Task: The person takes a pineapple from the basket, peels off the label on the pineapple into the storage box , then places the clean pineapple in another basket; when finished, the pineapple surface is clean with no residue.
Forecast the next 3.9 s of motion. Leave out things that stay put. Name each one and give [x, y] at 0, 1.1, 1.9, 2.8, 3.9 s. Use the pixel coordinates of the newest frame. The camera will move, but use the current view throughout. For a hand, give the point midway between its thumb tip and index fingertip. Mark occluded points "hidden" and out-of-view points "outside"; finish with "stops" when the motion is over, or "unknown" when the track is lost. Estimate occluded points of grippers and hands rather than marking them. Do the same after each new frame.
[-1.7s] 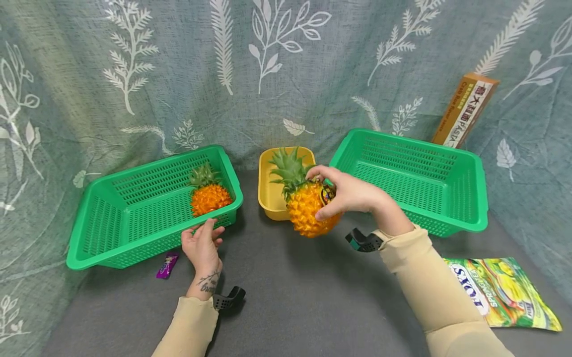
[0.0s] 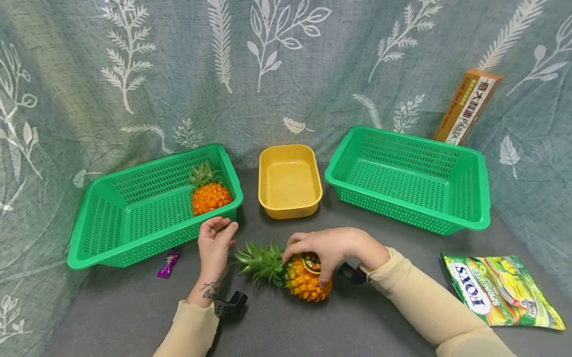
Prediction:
orange pineapple with green crown: [299, 275] [301, 273] [300, 256] [299, 238] [300, 239]
round black and yellow sticker label: [311, 263] [314, 260] [314, 241] [311, 222] [310, 222]
left hand: [223, 220] [254, 258] [252, 246] [252, 228] [251, 229]
right hand: [291, 270] [310, 260] [304, 247] [301, 224] [302, 214]

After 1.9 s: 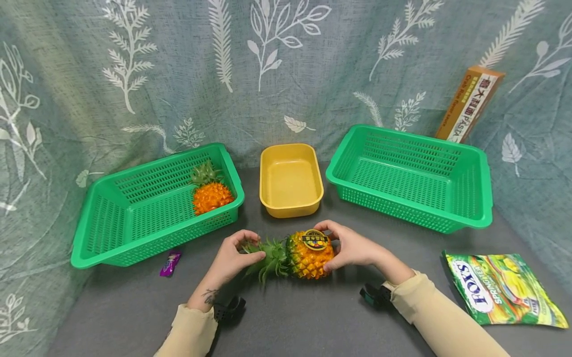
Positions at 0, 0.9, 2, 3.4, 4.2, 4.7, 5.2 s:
orange pineapple with green crown: [301, 255] [300, 237] stops
round black and yellow sticker label: [315, 240] [312, 221] [311, 220] hidden [293, 201] stops
left hand: [253, 245] [253, 227] stops
right hand: [305, 246] [302, 223] [303, 213] [287, 182] [290, 169] [327, 179] [334, 191]

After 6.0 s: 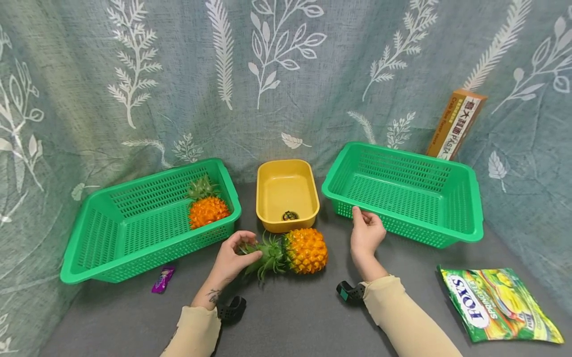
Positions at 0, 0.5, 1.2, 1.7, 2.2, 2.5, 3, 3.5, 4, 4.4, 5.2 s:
orange pineapple with green crown: [297, 252] [297, 250] [298, 250] [297, 249] [293, 264] [287, 276] [276, 288] stops
left hand: [248, 242] [250, 239] [298, 236] [304, 241] [298, 262] [287, 279] [268, 294] [261, 262] [250, 265] [261, 273] [263, 278]

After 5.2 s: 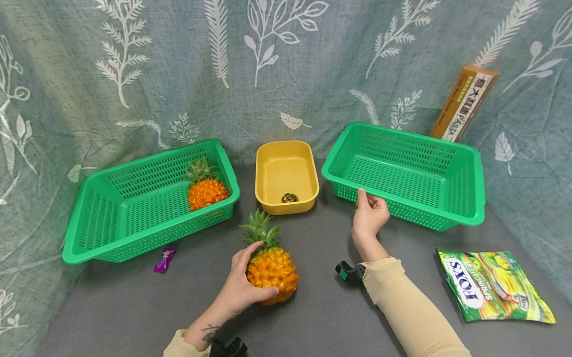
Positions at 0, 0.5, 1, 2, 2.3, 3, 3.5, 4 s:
orange pineapple with green crown: [271, 269] [264, 271] [245, 245] [166, 187] [146, 193] [142, 201] [153, 207] [161, 211]
left hand: [262, 261] [253, 264] [231, 240] [150, 178] [135, 180] [133, 188] [137, 190] [162, 182]

